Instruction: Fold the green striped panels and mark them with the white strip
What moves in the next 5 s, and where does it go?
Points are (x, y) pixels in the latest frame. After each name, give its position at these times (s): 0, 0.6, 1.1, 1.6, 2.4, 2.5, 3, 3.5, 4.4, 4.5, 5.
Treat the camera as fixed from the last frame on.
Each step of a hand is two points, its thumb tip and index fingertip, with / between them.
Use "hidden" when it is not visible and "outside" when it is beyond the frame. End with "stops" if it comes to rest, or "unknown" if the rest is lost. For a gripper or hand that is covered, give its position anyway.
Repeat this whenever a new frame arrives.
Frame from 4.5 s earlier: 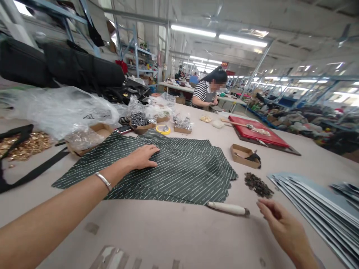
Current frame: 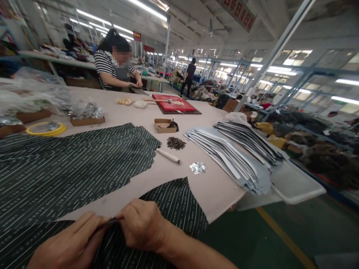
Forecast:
white-handled hand tool: (168, 156) (168, 156) (168, 156) (168, 156) (168, 156) (168, 156) (168, 156) (169, 151) (115, 220) (112, 220) (93, 249)
green striped panel with black strip: (121, 239) (107, 253) (94, 267) outside outside outside outside outside outside outside outside
right hand: (122, 217)/(119, 220) (189, 181)/(184, 179) (182, 187)/(180, 191) (119, 217)/(124, 222) (98, 243)/(96, 249) (101, 241)/(95, 245) (140, 173)/(142, 169) (164, 152)/(166, 149) (113, 188)/(125, 206) (111, 189)/(122, 208) (55, 257)/outside

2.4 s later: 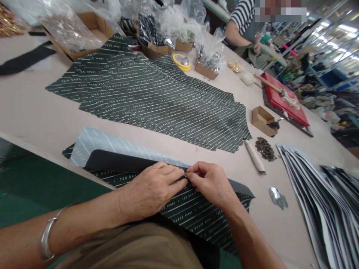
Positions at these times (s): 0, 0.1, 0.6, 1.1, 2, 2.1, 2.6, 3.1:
white-handled hand tool: (255, 157) (255, 157) (255, 157) (274, 156) (213, 175) (212, 174) (224, 196) (197, 152)
right hand: (191, 175)/(187, 177) (192, 176)/(187, 174) (237, 153)/(234, 149) (271, 153)/(270, 150) (237, 155)/(230, 175) (236, 154)/(229, 176) (204, 175)/(203, 197) (176, 139)/(185, 162)

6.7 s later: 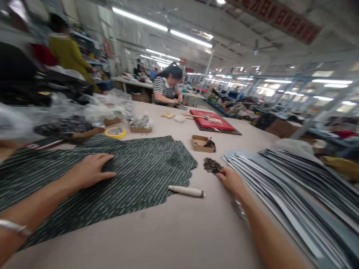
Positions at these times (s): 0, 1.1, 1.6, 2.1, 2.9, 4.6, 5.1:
green striped panel with white strip: (98, 191) (60, 197) (70, 200) (75, 197) (82, 195) hidden outside
small dark metal snap: (216, 173) hidden hidden hidden hidden hidden (179, 268)
left hand: (122, 163)/(118, 155) (57, 175)/(72, 170) (74, 197)/(71, 194) (73, 194)/(86, 187) (74, 194)/(84, 186) unknown
right hand: (216, 173)/(216, 175) (225, 182)/(227, 187) (227, 214)/(226, 208) (206, 204)/(209, 207) (127, 214)/(126, 219) unknown

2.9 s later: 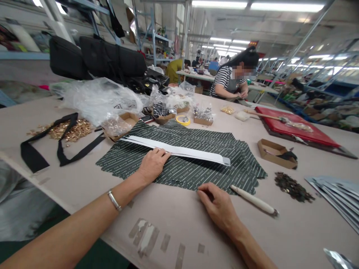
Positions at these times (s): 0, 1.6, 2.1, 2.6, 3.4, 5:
green striped panel with white strip: (168, 161) hidden outside outside outside outside
small dark metal snap: hidden hidden outside (249, 259) (245, 253) hidden

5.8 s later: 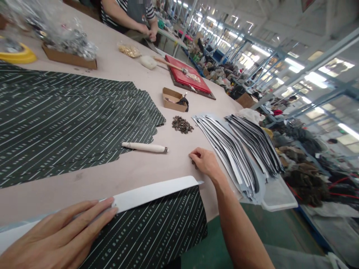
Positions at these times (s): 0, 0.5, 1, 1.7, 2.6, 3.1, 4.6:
white-handled hand tool: (145, 148) (145, 148) (145, 148) (145, 148) (139, 147) (156, 176) (70, 199)
green striped panel with white strip: (93, 258) (70, 268) outside outside outside outside hidden
right hand: (192, 156)/(190, 158) (157, 176)/(159, 185) (119, 201)/(122, 208) (111, 202)/(108, 207) (136, 153)/(132, 143) (164, 158)/(165, 164) outside/(50, 234)

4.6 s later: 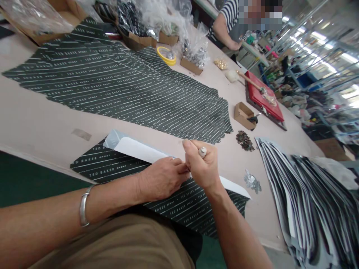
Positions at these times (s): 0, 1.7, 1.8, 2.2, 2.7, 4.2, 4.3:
white-handled hand tool: (201, 152) (223, 157) stops
green striped panel with white strip: hidden (324, 167) outside (334, 198) (319, 204) hidden hidden
right hand: (186, 141)/(199, 164) outside/(355, 159) outside (329, 190)/(331, 187) (255, 154)/(252, 156) (256, 173)/(251, 171) (275, 181)/(269, 178)

